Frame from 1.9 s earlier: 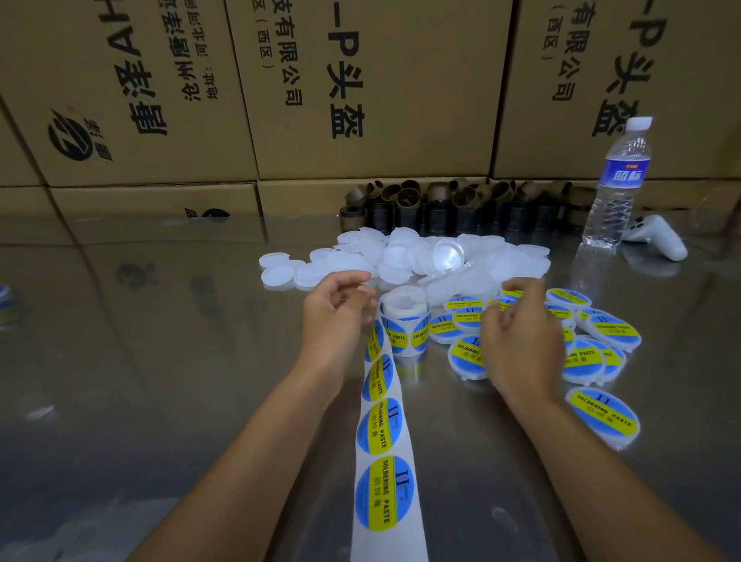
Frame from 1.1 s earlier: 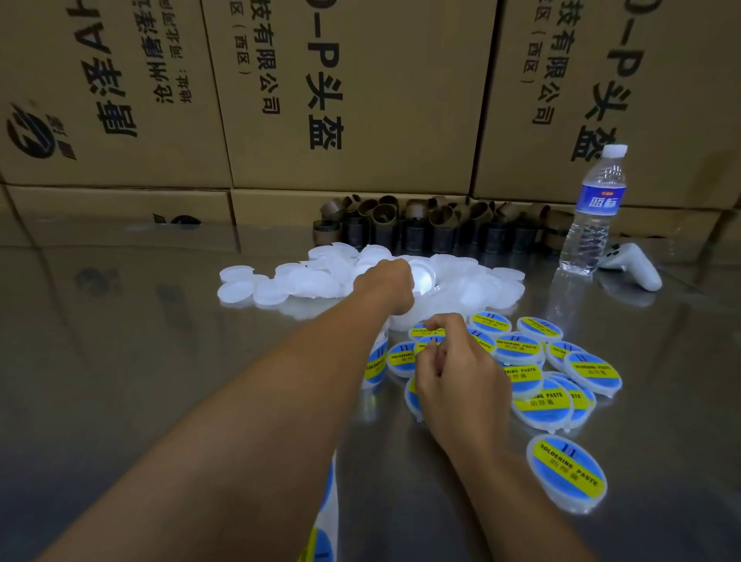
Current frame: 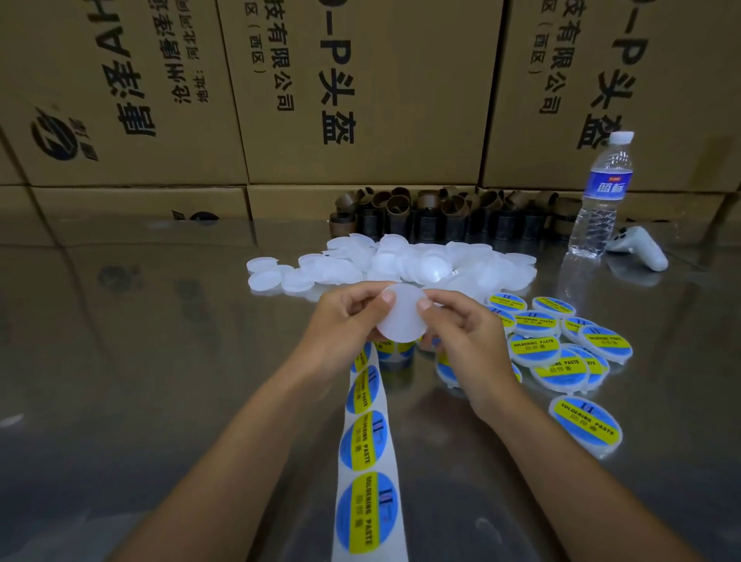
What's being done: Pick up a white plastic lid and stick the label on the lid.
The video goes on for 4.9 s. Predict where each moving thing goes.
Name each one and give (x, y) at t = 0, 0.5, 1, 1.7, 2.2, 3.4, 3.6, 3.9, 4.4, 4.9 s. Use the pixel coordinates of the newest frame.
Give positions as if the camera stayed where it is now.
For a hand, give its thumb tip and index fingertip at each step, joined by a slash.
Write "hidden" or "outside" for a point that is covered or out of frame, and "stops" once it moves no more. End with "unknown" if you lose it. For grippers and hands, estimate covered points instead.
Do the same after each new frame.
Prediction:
white plastic lid: (402, 313) (392, 324) (375, 313) (339, 311) (367, 356) (357, 350) (353, 332) (333, 319) (371, 330) (385, 342)
label roll with backing strip: (365, 417) (365, 417) (365, 417) (404, 395) (407, 398) (399, 395) (394, 402) (372, 432) stops
round blue and yellow label: (367, 512) (367, 512) (367, 512) (407, 384) (409, 353) (446, 306) (407, 293) (398, 294) (440, 275) (384, 343)
round blue and yellow label: (364, 440) (364, 440) (364, 440) (404, 333) (407, 311) (394, 319) (387, 336) (380, 395) stops
round blue and yellow label: (362, 389) (362, 389) (362, 389) (402, 291) (407, 279) (392, 284) (381, 297) (369, 376) stops
left hand: (390, 292)/(408, 289) (387, 288)/(403, 282) (382, 285)/(398, 283) (352, 282)/(356, 272) (397, 324)/(404, 336) (385, 333)/(385, 335) (389, 335)/(384, 333) (319, 279)/(338, 290) (358, 297)/(392, 307) (380, 298)/(421, 315)
right hand: (418, 299)/(414, 295) (404, 302)/(406, 282) (401, 303)/(410, 307) (414, 326)/(427, 320) (412, 309)/(427, 301) (493, 260)/(469, 306) (463, 275)/(420, 290) (445, 285)/(406, 285) (440, 289)/(449, 258) (386, 329)/(370, 319)

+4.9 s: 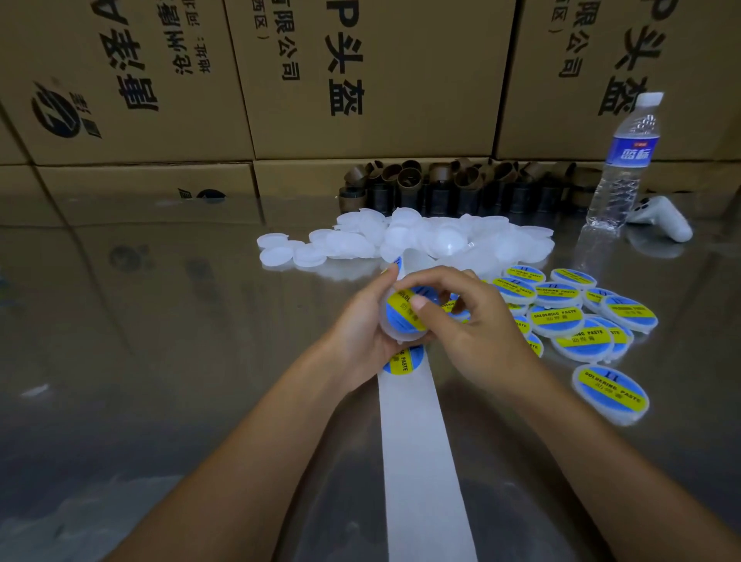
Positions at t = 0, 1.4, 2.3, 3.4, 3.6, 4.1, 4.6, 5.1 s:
white plastic lid: (404, 313) (406, 321) (417, 322) (425, 280) (421, 276) (431, 266) (447, 261) (497, 289)
round blue and yellow label: (408, 311) (406, 322) (417, 322) (425, 280) (421, 276) (431, 266) (447, 261) (497, 288)
left hand: (399, 268)/(441, 285) (382, 257)/(450, 297) (393, 258)/(433, 284) (419, 271)/(432, 274) (417, 269)/(429, 270) (430, 285)/(435, 272) (398, 257)/(412, 257) (340, 262)/(344, 254)
right hand: (408, 297)/(393, 286) (412, 307)/(384, 298) (405, 302)/(423, 253) (444, 258)/(442, 276) (422, 275)/(425, 271) (451, 259)/(438, 272) (450, 267)/(454, 250) (502, 276)/(524, 269)

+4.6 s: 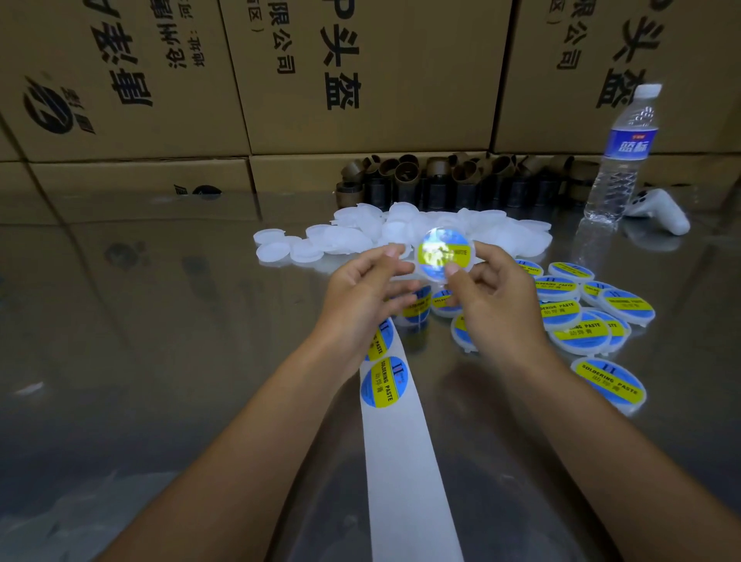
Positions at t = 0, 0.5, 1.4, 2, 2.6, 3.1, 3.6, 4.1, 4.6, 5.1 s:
white plastic lid: (445, 255) (495, 283) hidden hidden hidden hidden hidden hidden hidden hidden
white plastic lid: hidden hidden hidden hidden (407, 226) (408, 278) (389, 294) (343, 277) (373, 315) (365, 318)
label roll with backing strip: (387, 389) (387, 389) (387, 389) (387, 389) (387, 389) (387, 389) (387, 389) (396, 369) (421, 358) (404, 361)
round blue and yellow label: (445, 255) (495, 281) hidden hidden hidden hidden hidden hidden hidden hidden
round blue and yellow label: (384, 381) (384, 381) (384, 381) (384, 381) (384, 381) (384, 381) (384, 381) (394, 353) (420, 310) (405, 305)
round blue and yellow label: (379, 341) (379, 341) (379, 341) (379, 341) (379, 341) (379, 341) (379, 341) (385, 305) (420, 260) (412, 259)
left hand: (395, 251)/(409, 250) (337, 256)/(341, 249) (396, 244)/(399, 243) (414, 271)/(401, 270) (410, 234)/(404, 223) (415, 280)/(420, 266) (399, 259)/(412, 266) (340, 239)/(352, 242) (394, 267)/(409, 286) (388, 272)/(408, 281)
right hand: (448, 261)/(452, 244) (499, 270)/(522, 263) (478, 277)/(466, 265) (473, 281)/(465, 269) (464, 272)/(462, 261) (435, 266)/(430, 290) (416, 271)/(425, 294) (396, 314)/(413, 310) (432, 271)/(438, 272) (401, 293)/(405, 265)

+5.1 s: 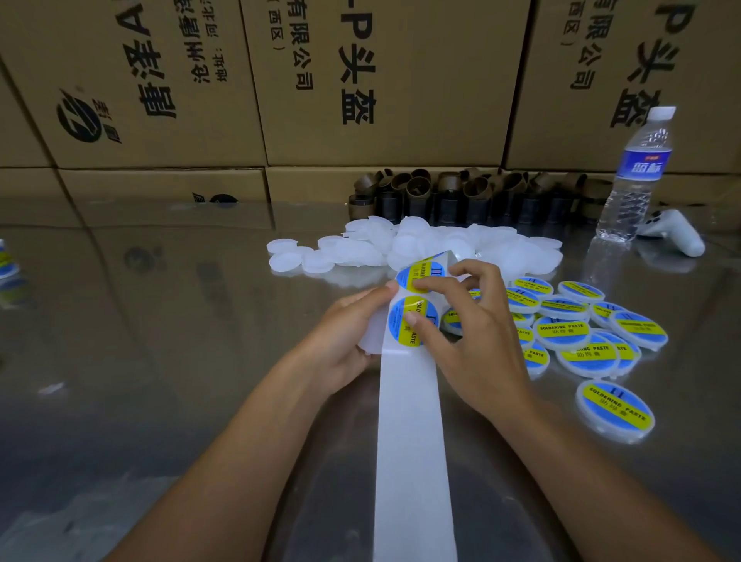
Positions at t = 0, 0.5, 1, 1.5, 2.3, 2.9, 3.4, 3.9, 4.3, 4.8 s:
white plastic lid: (373, 331) (373, 334) (371, 335) (369, 327) (386, 305) (401, 320) (403, 324) stops
label roll with backing strip: (410, 377) (405, 376) (404, 379) (413, 374) (386, 401) stops
round blue and yellow label: (412, 321) (413, 323) (410, 327) (476, 284) (446, 274) (405, 323) (405, 329) stops
round blue and yellow label: (420, 276) (423, 279) (417, 284) (410, 288) (384, 360) stops
left hand: (397, 287)/(416, 296) (401, 295)/(417, 304) (395, 294)/(412, 302) (390, 295)/(395, 304) (376, 276)/(401, 274) (395, 277)/(441, 294) (402, 280)/(443, 300) (396, 274)/(448, 299) (386, 271)/(446, 299) (386, 275)/(440, 305)
right hand: (409, 309)/(414, 282) (412, 307)/(410, 288) (405, 311)/(404, 301) (491, 253)/(470, 290) (457, 279)/(448, 251) (421, 306)/(391, 304) (413, 310)/(386, 314) (414, 311)/(386, 312) (408, 315)/(384, 310) (406, 317)/(383, 319)

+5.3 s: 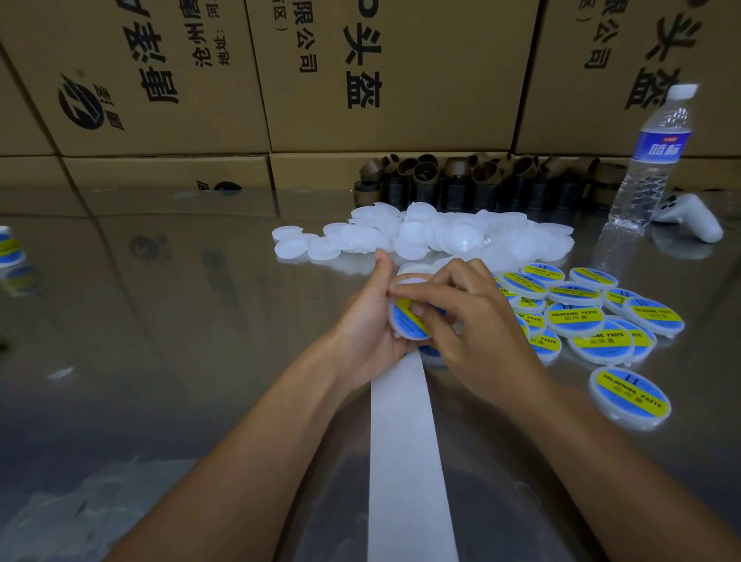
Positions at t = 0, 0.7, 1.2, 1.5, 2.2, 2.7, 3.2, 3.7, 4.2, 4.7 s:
white plastic lid: (412, 312) (422, 316) (421, 283) (419, 276) (422, 265) (506, 281) hidden hidden hidden hidden
round blue and yellow label: (411, 316) (422, 316) (421, 283) (419, 276) (422, 265) (506, 279) hidden hidden hidden hidden
left hand: (382, 251)/(451, 287) (431, 268)/(457, 291) (426, 259)/(444, 257) (422, 261)/(439, 262) (428, 281)/(433, 263) (370, 260)/(383, 260) (368, 265)/(379, 261) (459, 230)/(460, 229) (483, 261)/(453, 244) (487, 278)/(473, 219)
right hand: (415, 300)/(391, 275) (428, 279)/(447, 225) (439, 264)/(433, 274) (425, 275)/(428, 269) (430, 277)/(431, 249) (519, 274)/(530, 250) (551, 285)/(572, 271) (474, 294)/(467, 288) (494, 282)/(484, 276) (520, 253)/(521, 250)

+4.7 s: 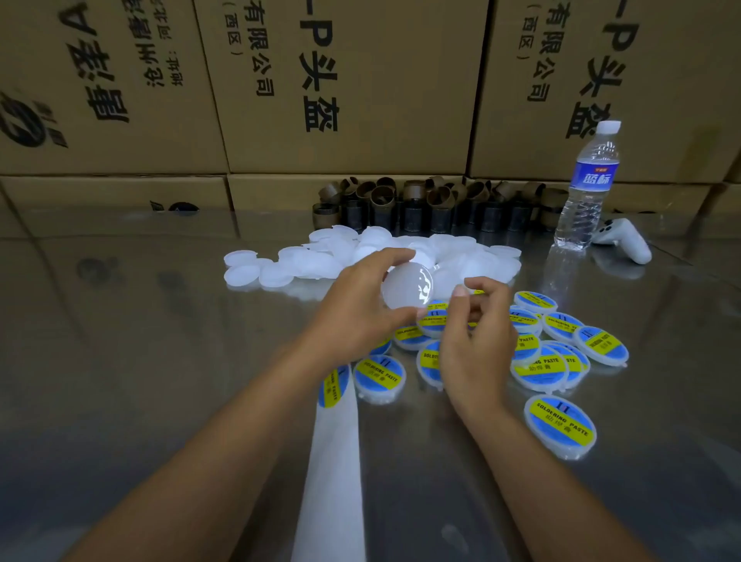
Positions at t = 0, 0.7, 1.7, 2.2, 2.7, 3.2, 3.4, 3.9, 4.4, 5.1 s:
white plastic lid: (406, 286) (361, 299) (321, 310) (313, 328) (331, 356) (332, 353) (322, 350) (318, 336) (329, 312) (350, 326)
label roll with backing strip: (337, 415) (337, 415) (334, 420) (379, 406) (365, 407) (370, 408) (350, 407) (368, 402) (364, 412) (364, 412)
round blue and yellow label: (333, 386) (333, 386) (331, 381) (372, 343) (371, 335) (371, 336) (358, 338) (418, 284) (431, 269) (386, 305)
left hand: (426, 309)/(413, 250) (362, 278)/(362, 284) (329, 280)/(334, 276) (317, 292)/(326, 297) (359, 306)/(375, 323) (358, 309)/(373, 321) (350, 307)/(368, 313) (332, 299)/(335, 306) (319, 287)/(342, 279) (343, 284)/(379, 300)
right hand: (456, 285)/(457, 282) (366, 320)/(367, 320) (334, 357)/(348, 341) (390, 342)/(378, 304) (372, 331)/(374, 303) (382, 326)/(378, 312) (389, 331)/(360, 327) (441, 276)/(430, 291) (426, 296)/(446, 254) (403, 301)/(380, 279)

